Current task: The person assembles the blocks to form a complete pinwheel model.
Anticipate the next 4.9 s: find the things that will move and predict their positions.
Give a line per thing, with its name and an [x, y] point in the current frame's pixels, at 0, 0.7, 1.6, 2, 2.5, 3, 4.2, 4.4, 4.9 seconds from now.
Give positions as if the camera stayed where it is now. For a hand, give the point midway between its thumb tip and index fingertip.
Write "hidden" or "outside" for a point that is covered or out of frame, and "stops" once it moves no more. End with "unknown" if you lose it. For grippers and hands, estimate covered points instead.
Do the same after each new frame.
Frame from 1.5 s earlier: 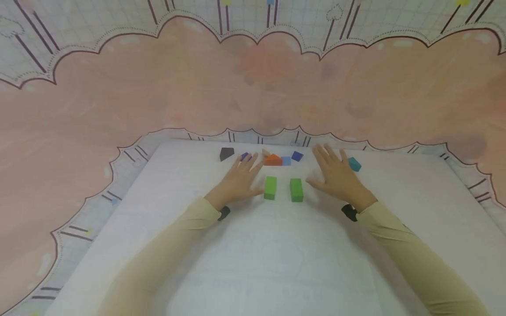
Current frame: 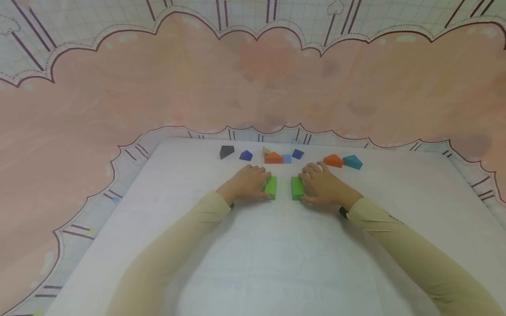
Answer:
green rectangular block: [271, 187] [275, 199] [283, 205] [283, 203] [283, 203] [284, 202] [284, 211] [284, 216] [284, 219]
green rectangular block: [297, 188] [297, 188] [283, 181] [283, 181] [283, 181] [283, 181] [283, 188] [283, 192] [283, 195]
left hand: [266, 186] [268, 197] [274, 203] [274, 202] [273, 202] [274, 202] [274, 211] [274, 214] [274, 218]
right hand: [294, 187] [295, 187] [281, 182] [280, 182] [281, 183] [282, 183] [282, 190] [282, 194] [282, 197]

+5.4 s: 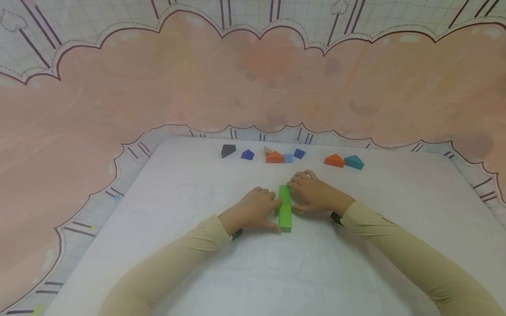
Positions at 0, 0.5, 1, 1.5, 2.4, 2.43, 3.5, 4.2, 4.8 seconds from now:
dark blue triangular block: [299, 154] [299, 154] [299, 154] [299, 154] [300, 155] [300, 155] [307, 160] [298, 169] [288, 180]
left hand: [275, 218] [275, 218] [274, 217] [279, 208] [280, 213] stops
right hand: [283, 196] [284, 197] [284, 196] [297, 165] [297, 152] [297, 152] [305, 159] [299, 167] [288, 180]

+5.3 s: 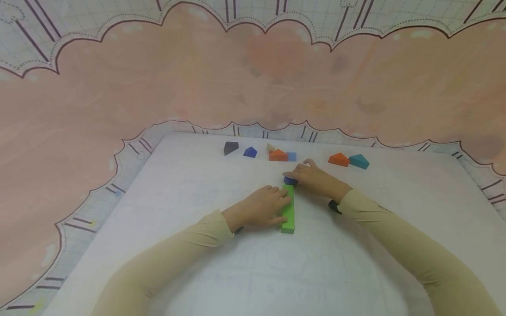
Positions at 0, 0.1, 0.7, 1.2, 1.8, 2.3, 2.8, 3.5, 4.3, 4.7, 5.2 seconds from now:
orange triangular block: [339, 160] [339, 160] [339, 160] [339, 160] [339, 160] [339, 160] [339, 160] [338, 160] [337, 160] [331, 164] [320, 172]
right hand: [285, 181] [285, 181] [284, 182] [283, 181] [283, 182] [283, 184] [285, 183] [320, 168] [335, 160] [327, 162] [314, 169]

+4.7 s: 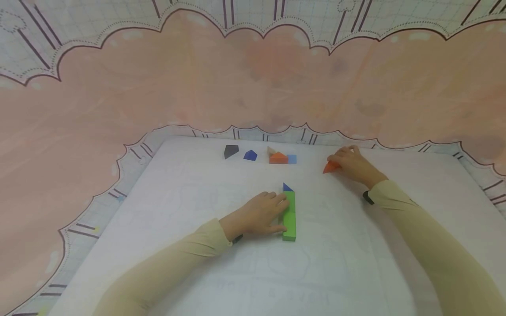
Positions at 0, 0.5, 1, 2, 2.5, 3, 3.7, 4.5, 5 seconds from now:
orange triangular block: [330, 166] [320, 174] [304, 180] [300, 181] [303, 183] [298, 183] [293, 183] [304, 183] [306, 188]
right hand: [327, 164] [314, 171] [298, 176] [298, 179] [301, 182] [294, 180] [291, 180] [305, 184] [297, 186]

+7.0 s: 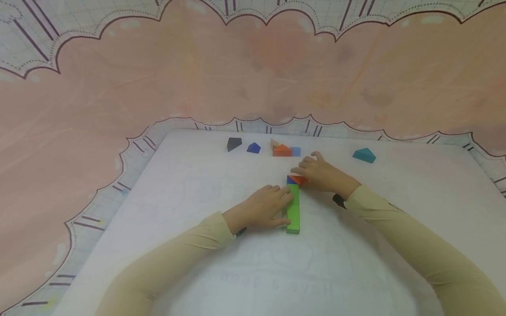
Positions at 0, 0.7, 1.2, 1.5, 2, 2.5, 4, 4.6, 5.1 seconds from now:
light blue block: [296, 152] [296, 152] [296, 152] [296, 152] [296, 152] [296, 152] [297, 153] [307, 156] [306, 159]
right hand: [291, 180] [286, 182] [286, 181] [287, 181] [295, 182] [295, 182] [293, 150] [304, 155] [301, 160]

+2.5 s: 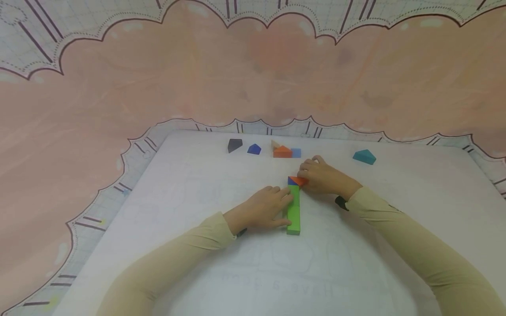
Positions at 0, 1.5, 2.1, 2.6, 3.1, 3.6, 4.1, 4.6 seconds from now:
light blue block: [296, 153] [298, 155] [307, 157] [306, 160] [304, 158] [302, 165] [294, 172] [293, 172]
right hand: [295, 183] [293, 152] [304, 156] [302, 161] [301, 159] [298, 162] [288, 172] [287, 170]

